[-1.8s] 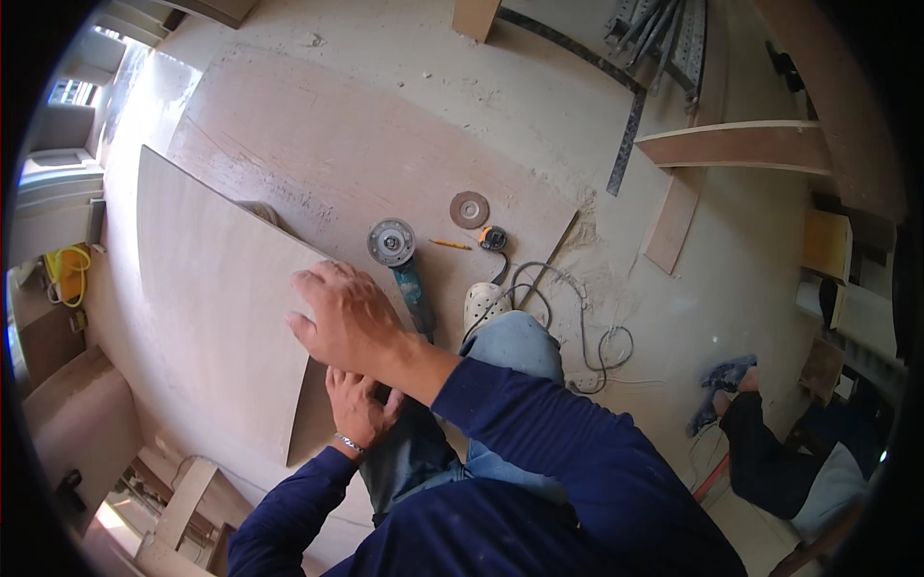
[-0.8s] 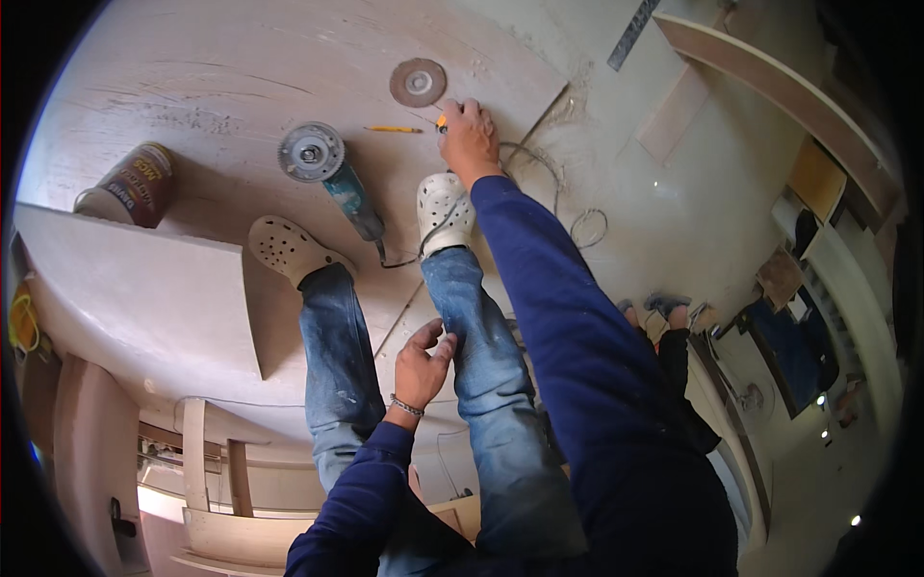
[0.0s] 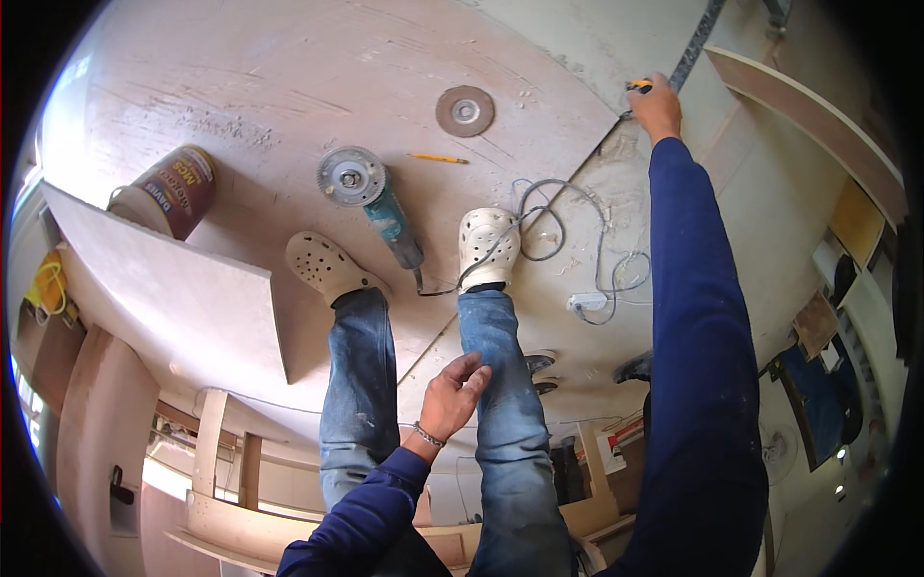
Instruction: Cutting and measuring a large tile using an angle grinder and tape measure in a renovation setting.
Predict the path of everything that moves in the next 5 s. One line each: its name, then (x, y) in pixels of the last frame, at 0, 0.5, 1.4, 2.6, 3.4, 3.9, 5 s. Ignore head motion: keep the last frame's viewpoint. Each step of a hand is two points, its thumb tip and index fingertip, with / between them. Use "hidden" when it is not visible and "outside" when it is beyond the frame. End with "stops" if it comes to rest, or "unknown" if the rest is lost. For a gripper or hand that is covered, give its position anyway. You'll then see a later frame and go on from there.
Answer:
large beige tile: (180, 296) (180, 296) (180, 296) (180, 296) (180, 296) (180, 296) (153, 276)
orange and black tape measure: (642, 88) (636, 65) stops
yellow pencil: (437, 157) (423, 158) hidden hidden (560, 207) (514, 147) hidden
brown grinding disc: (465, 111) (465, 111) (578, 73) (596, 54) stops
teal angle grinder: (375, 205) (375, 205) (375, 205) (555, 122) stops
left hand: (486, 371)/(478, 356) (483, 359)/(477, 347) (477, 361)/(472, 347) (451, 346)/(455, 339) (450, 345)/(451, 334) (419, 318)/(427, 304) (224, 236)/(237, 254)
right hand: (624, 91)/(643, 79) (433, 167)/(429, 155) (592, 69)/(595, 87) (540, 149)/(575, 137) (550, 213)/(554, 196) (516, 166)/(539, 143) (239, 119)/(267, 106)

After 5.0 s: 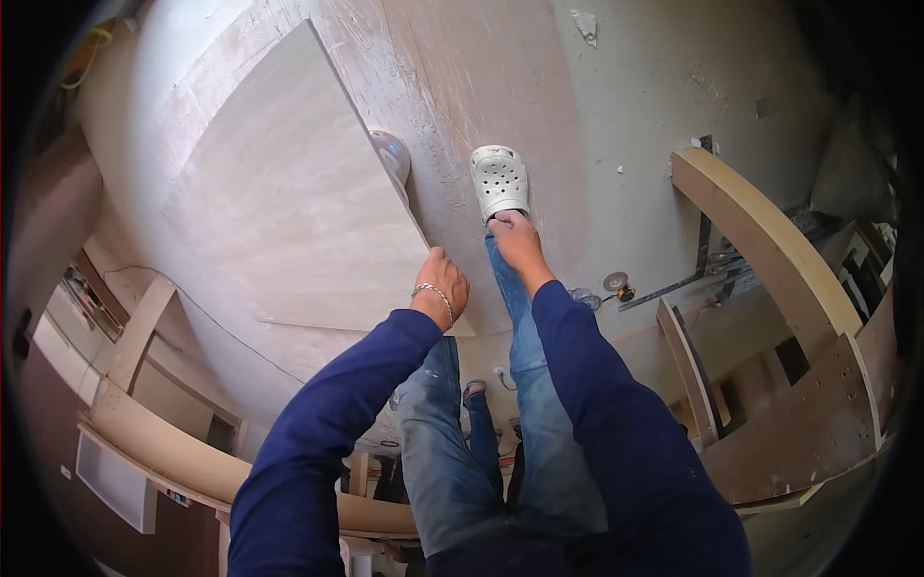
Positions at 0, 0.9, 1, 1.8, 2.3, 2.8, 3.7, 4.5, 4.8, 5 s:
large beige tile: (303, 216) (263, 246) (265, 245) (262, 263) (227, 296) (179, 438) (141, 474) (116, 452) (110, 453) (92, 461)
white paint can with label: (388, 156) (440, 185) (522, 181) (667, 201) stops
left hand: (457, 289)/(446, 296) (418, 360)/(407, 363) (418, 364)/(404, 368) (461, 357)/(454, 342) (467, 371)/(463, 349) (273, 567)/(260, 549) (208, 523)/(210, 517) (214, 519)/(222, 496) (207, 526)/(217, 505) (179, 543)/(184, 522)
right hand: (492, 221)/(498, 217) (465, 228)/(474, 228) (550, 236)/(556, 238) (555, 250)/(564, 235) (360, 289)/(383, 288) (171, 497)/(180, 488) (97, 496)/(98, 473) unknown

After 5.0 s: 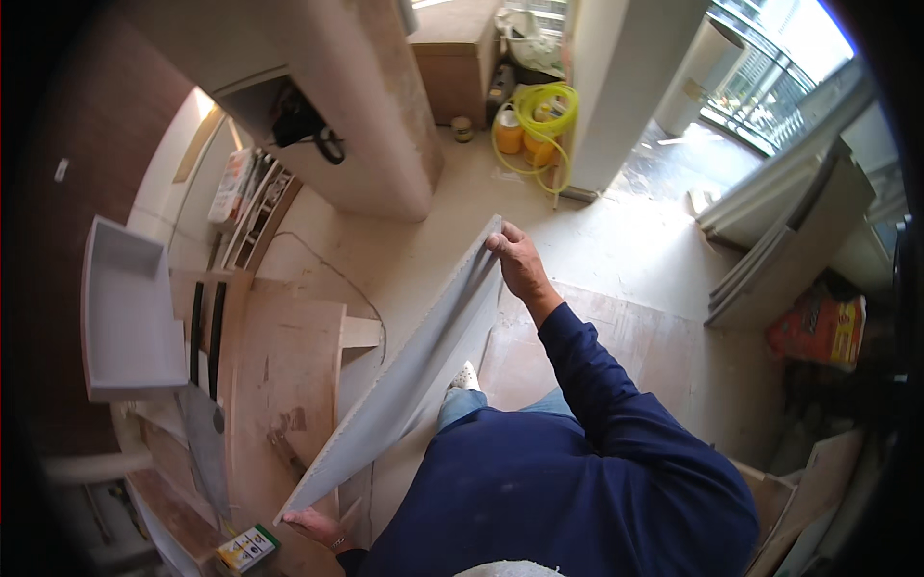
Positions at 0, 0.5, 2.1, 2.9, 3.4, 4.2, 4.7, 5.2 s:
large beige tile: (411, 368) (701, 402) (754, 459) (760, 470) (760, 471) (787, 446) (774, 474) (754, 491)
left hand: (281, 518)/(284, 503) (542, 266)/(532, 264) (789, 339)/(776, 332) (808, 325)/(799, 311) (809, 322)/(800, 320) (824, 348)/(812, 335) (653, 483)/(633, 482) (598, 520)/(584, 518)
right hand: (486, 235)/(479, 233) (756, 443)/(745, 437) (721, 552)/(714, 547) (730, 535)/(725, 535) (722, 542)/(727, 540) (737, 539)/(740, 536) (752, 534)/(753, 531) (741, 532)/(746, 522)

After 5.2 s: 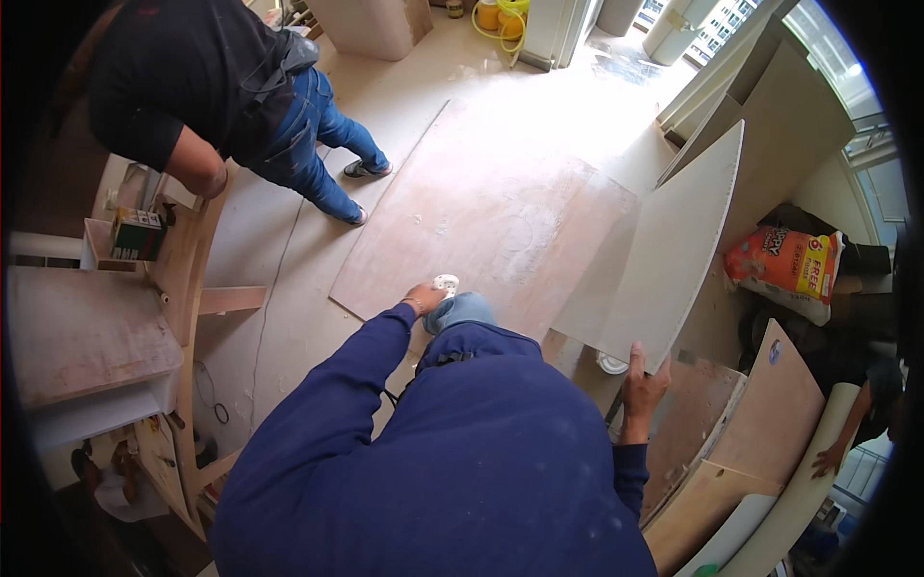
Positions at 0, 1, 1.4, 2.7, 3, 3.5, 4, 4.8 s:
large beige tile: (657, 260) (588, 210) (559, 206) (490, 249) (484, 257) (493, 263) (507, 258) (503, 241)
left hand: (448, 292)/(437, 295) (560, 213)/(551, 218) (493, 184)/(487, 188) (369, 250)/(367, 261) (371, 250)/(368, 260) (386, 241)/(382, 252) (412, 231)/(399, 241) (429, 284)/(423, 283)
right hand: (642, 345)/(653, 338) (520, 265)/(533, 263) (463, 250)/(486, 249) (502, 341)/(500, 350) (533, 348)/(535, 357) (537, 344)/(538, 351) (486, 332)/(481, 336) (459, 341)/(454, 347)

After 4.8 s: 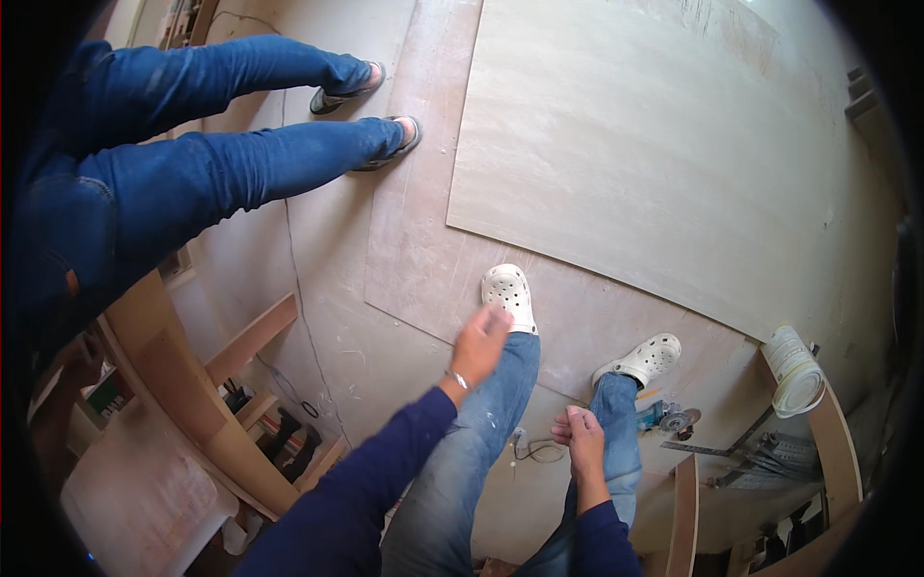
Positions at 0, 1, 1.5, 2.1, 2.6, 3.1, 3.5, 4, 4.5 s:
orange and black tape measure: (684, 431) (684, 431) (684, 431) (684, 431) (687, 431) (680, 439) (617, 370) (599, 376) (562, 334)
yellow pencil: (648, 394) (648, 394) (648, 394) (622, 412) (687, 434) (668, 454) (624, 395) (630, 394) hidden
left hand: (502, 317)/(490, 301) (550, 409)/(564, 417) (563, 417)/(546, 416) (563, 415)/(552, 420) (608, 402)/(608, 410) (638, 423)/(637, 399) (615, 380)/(601, 343) (609, 389)/(599, 344) (621, 357)/(597, 328)
right hand: (570, 409)/(562, 411) (566, 405)/(555, 402) (644, 392)/(637, 390) (621, 412)/(621, 415) (679, 422)/(682, 432) (663, 433)/(670, 434) (597, 387)/(627, 371) (611, 384)/(603, 377) (628, 345)/(609, 357)

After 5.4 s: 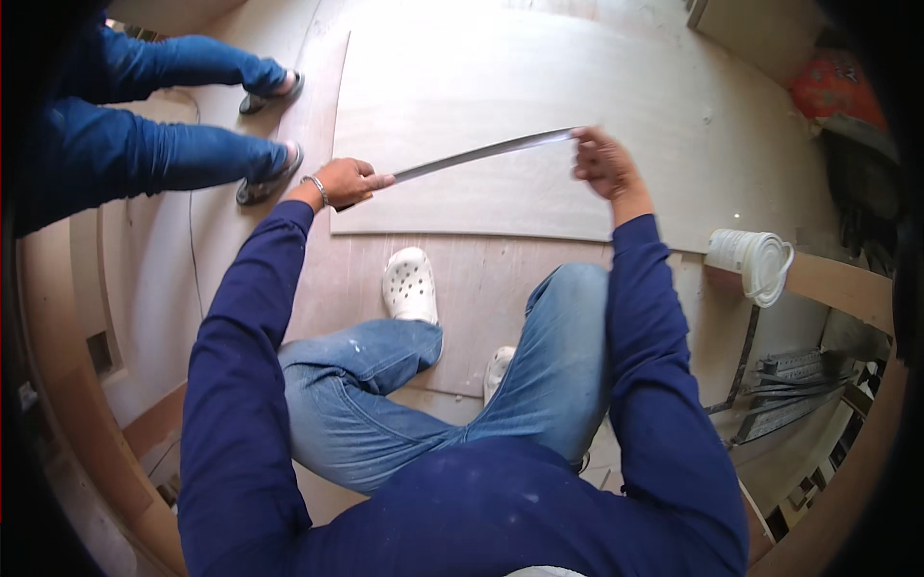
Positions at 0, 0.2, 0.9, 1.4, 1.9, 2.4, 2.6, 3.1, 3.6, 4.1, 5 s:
orange and black tape measure: (344, 195) (314, 228) (319, 239) (303, 240) (309, 235) (308, 235) (307, 235) (308, 234) (310, 233) (314, 229) (331, 223)
left hand: (394, 180)/(366, 193) (349, 226)/(326, 235) (348, 243)/(336, 249) (329, 241)/(321, 244) (333, 237)/(324, 243) (324, 236)/(325, 237) (324, 235)/(327, 235) (327, 234)/(327, 235) (327, 233)/(329, 233) (326, 232)/(327, 231) (315, 237)/(314, 241)
right hand: (573, 134)/(586, 145) (630, 206)/(632, 212) (634, 229)/(634, 234) (673, 249)/(670, 254) (667, 242)/(665, 248) (662, 239)/(659, 244) (660, 239)/(656, 244) (660, 239)/(657, 244) (664, 239)/(659, 244) (670, 242)/(662, 253) (673, 242)/(667, 246)

